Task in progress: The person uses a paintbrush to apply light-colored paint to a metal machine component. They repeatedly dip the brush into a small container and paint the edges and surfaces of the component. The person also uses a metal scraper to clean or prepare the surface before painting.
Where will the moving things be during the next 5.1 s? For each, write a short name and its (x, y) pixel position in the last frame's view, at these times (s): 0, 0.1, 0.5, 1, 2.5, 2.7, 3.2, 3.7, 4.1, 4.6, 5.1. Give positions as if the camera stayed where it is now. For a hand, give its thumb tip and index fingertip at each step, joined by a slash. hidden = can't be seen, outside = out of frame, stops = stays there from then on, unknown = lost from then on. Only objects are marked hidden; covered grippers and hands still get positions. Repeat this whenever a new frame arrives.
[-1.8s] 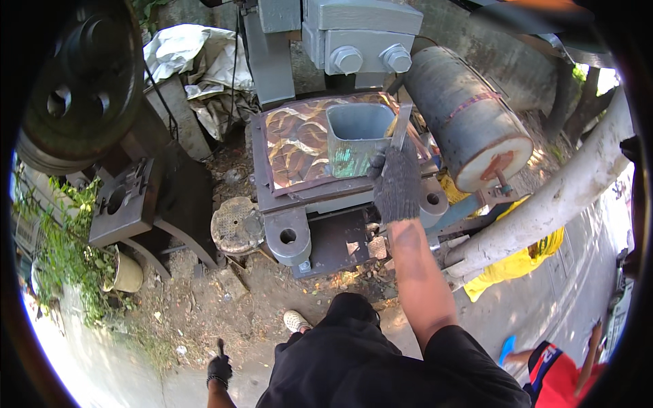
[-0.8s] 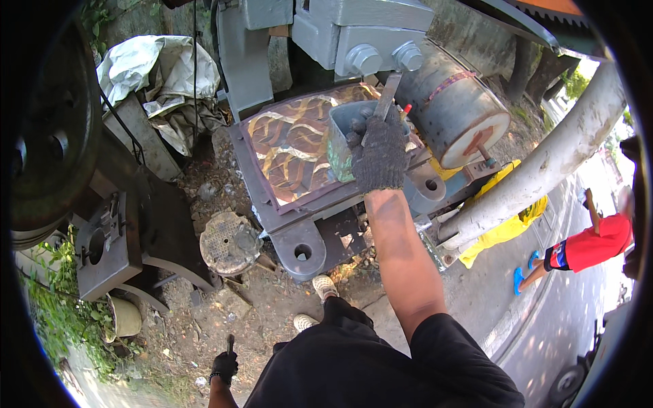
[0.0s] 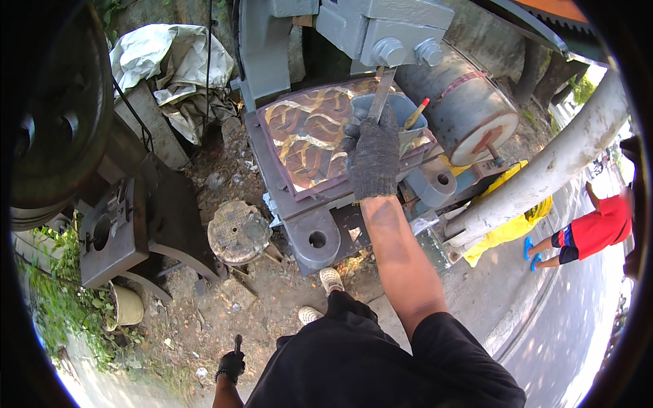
flat metal scraper: (380, 97) (377, 98) (362, 98) (333, 117) (429, 156) (449, 134) (424, 112) (426, 110) (428, 112) (420, 145) (423, 161)
worn brush with brown bristles: (238, 345) (238, 344) (239, 347) (243, 347) (340, 128) (332, 138) (255, 250) (268, 248) (269, 247) (304, 212) (346, 135)
left hand: (244, 355)/(242, 361) (244, 355)/(243, 361) (245, 357)/(246, 364) (250, 357)/(251, 363) (371, 148)/(341, 127) (362, 150)/(332, 131) (275, 254)/(248, 233) (288, 252)/(273, 238) (289, 252)/(275, 239) (326, 224)/(301, 197) (377, 153)/(348, 134)
right hand: (364, 118)/(369, 103) (361, 120)/(365, 103) (346, 125)/(349, 107) (322, 149)/(321, 134) (448, 185)/(445, 163) (446, 162)/(444, 149) (418, 129)/(421, 114) (417, 130)/(424, 112) (417, 138)/(421, 123) (439, 173)/(433, 150) (434, 188)/(430, 167)

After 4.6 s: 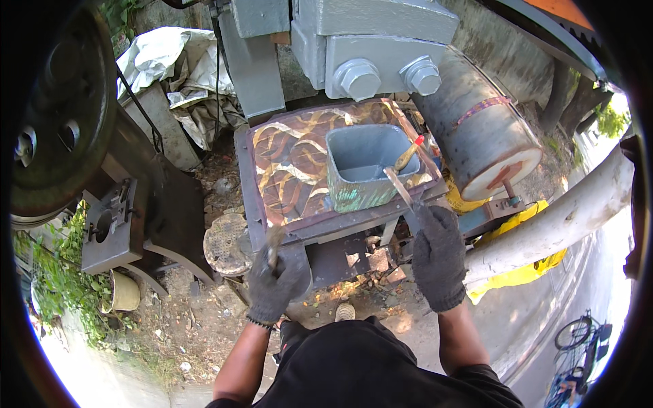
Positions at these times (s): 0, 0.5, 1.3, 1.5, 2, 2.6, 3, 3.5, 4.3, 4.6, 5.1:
flat metal scraper: (404, 195) (406, 214) (373, 160) (375, 158) (377, 160) (406, 185) (397, 201) (387, 178) (342, 156) (328, 155) (309, 166)
worn brush with brown bristles: (273, 250) (328, 170) (270, 232) (270, 233) (270, 236) (281, 220) (324, 170) (316, 175) (214, 225) stops
left hand: (296, 265)/(272, 234) (360, 194)/(333, 167) (298, 247)/(279, 226) (299, 250)/(279, 231) (297, 253)/(272, 232) (318, 245)/(290, 210) (357, 206)/(328, 154) (339, 204)/(320, 160) (231, 236)/(228, 208) (235, 237)/(231, 211) (232, 239)/(225, 212)
right hand: (423, 231)/(419, 203) (413, 249)/(414, 222) (369, 199)/(372, 173) (369, 198)/(372, 174) (368, 204)/(372, 182) (413, 222)/(410, 202) (417, 244)/(411, 215) (386, 223)/(386, 200) (325, 173)/(338, 149) (310, 177)/(326, 157) (283, 192)/(293, 179)

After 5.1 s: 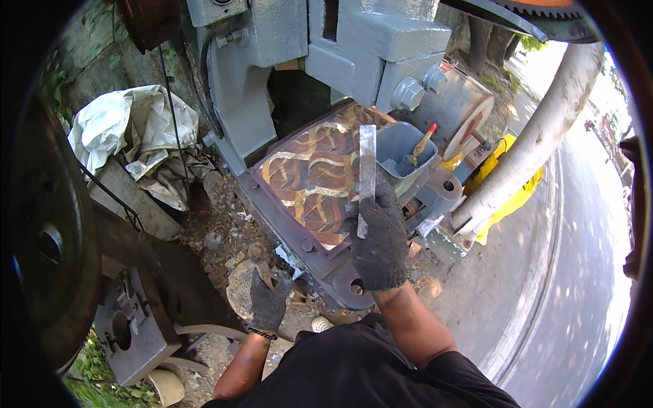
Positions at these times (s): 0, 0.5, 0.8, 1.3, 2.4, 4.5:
flat metal scraper: (366, 177) (379, 164) (377, 164) (405, 172) (368, 157) (407, 135)
left hand: (289, 280)/(267, 258) (289, 282)/(273, 262) (289, 282)/(274, 263) (296, 280)/(284, 263) (287, 281)/(276, 268) (292, 285)/(270, 274)
right hand: (353, 209)/(354, 194) (368, 186)/(372, 162) (361, 189)/(365, 178) (381, 199)/(385, 191) (366, 194)/(371, 168) (409, 167)/(405, 139)

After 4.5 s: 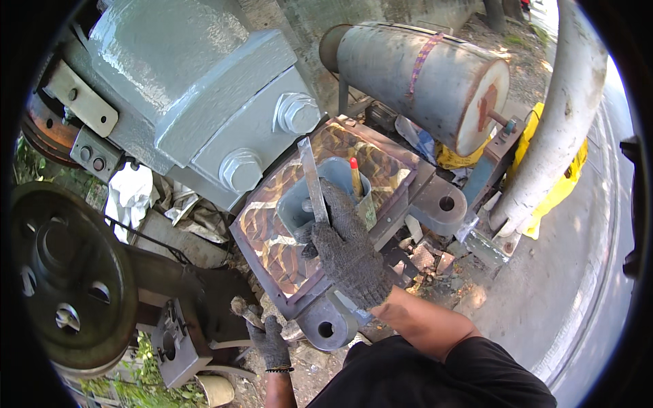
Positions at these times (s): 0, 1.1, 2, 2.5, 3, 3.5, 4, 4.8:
flat metal scraper: (313, 184) (278, 211) (289, 237) (291, 213) (269, 234) (275, 227) (261, 229) (333, 270)
worn brush with brown bristles: (248, 314) (244, 324) (248, 330) (249, 323) (246, 321) (249, 319) (243, 320) (243, 302)
left hand: (271, 319)/(256, 308) (265, 327)/(246, 316) (271, 332)/(254, 321) (271, 328)/(255, 316) (268, 326)/(252, 314) (271, 325)/(257, 313) (265, 326)/(250, 313) (257, 306)/(250, 293)
right hand: (316, 225)/(316, 187) (279, 253)/(285, 210) (301, 276)/(294, 242) (299, 256)/(301, 217) (282, 274)/(281, 236) (276, 271)/(283, 227) (246, 277)/(259, 233) (321, 300)/(331, 269)

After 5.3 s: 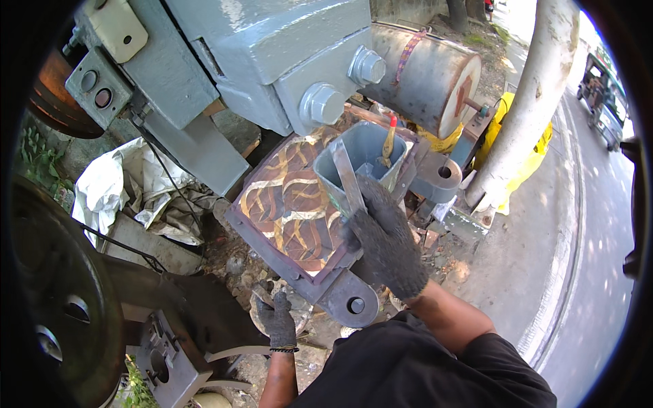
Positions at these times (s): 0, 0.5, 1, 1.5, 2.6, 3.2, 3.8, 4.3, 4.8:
flat metal scraper: (349, 181) (321, 166) (306, 189) (326, 204) (360, 104) (381, 93) (404, 92) (382, 114) (387, 116)
worn brush with brown bristles: (262, 295) (240, 300) (233, 302) (240, 297) (253, 356) (247, 344) (249, 331) (242, 312) (244, 310)
left hand: (280, 293)/(266, 283) (262, 305)/(248, 294) (254, 307)/(241, 294) (260, 303)/(248, 292) (276, 346)/(258, 345) (273, 336)/(250, 331) (274, 321)/(253, 320) (269, 308)/(246, 303) (273, 306)/(251, 301)
right hand: (356, 214)/(352, 182) (316, 196)/(318, 170) (304, 223)/(307, 192) (329, 238)/(327, 209) (392, 111)/(375, 92) (404, 111)/(389, 92) (424, 114)/(414, 96) (404, 132)/(397, 112) (405, 148)/(396, 115)

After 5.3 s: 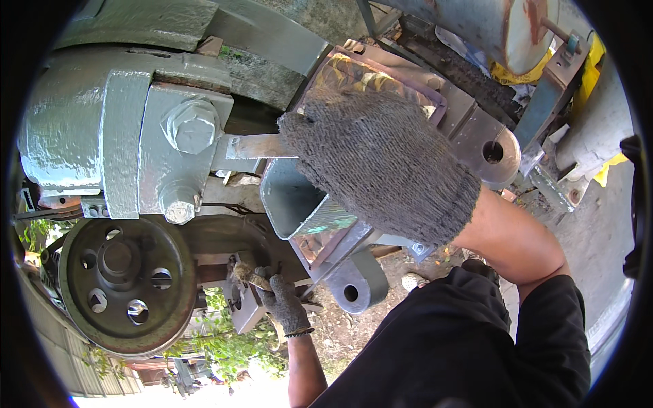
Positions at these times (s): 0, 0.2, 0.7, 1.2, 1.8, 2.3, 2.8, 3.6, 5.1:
flat metal scraper: (269, 146) (264, 143) (260, 139) (267, 129) (290, 87) (335, 199) (376, 227) (411, 230) (298, 89)
worn brush with brown bristles: (253, 277) (251, 277) (254, 278) (256, 278) (262, 280) (268, 269) (296, 216) (303, 201) (305, 288)
left hand: (275, 276)/(261, 268) (275, 276)/(259, 267) (276, 277)/(262, 268) (278, 278)/(265, 269) (284, 279)/(271, 271) (303, 264)/(274, 250) (340, 217)/(310, 198) (347, 211)/(317, 190) (329, 287)/(303, 273)
right hand: (331, 175)/(299, 139) (335, 173)/(299, 135) (333, 161)/(290, 129) (327, 151)/(291, 112) (357, 105)/(330, 68) (382, 224)/(364, 190) (398, 254)/(395, 230) (426, 242)/(409, 211) (337, 92)/(299, 79)

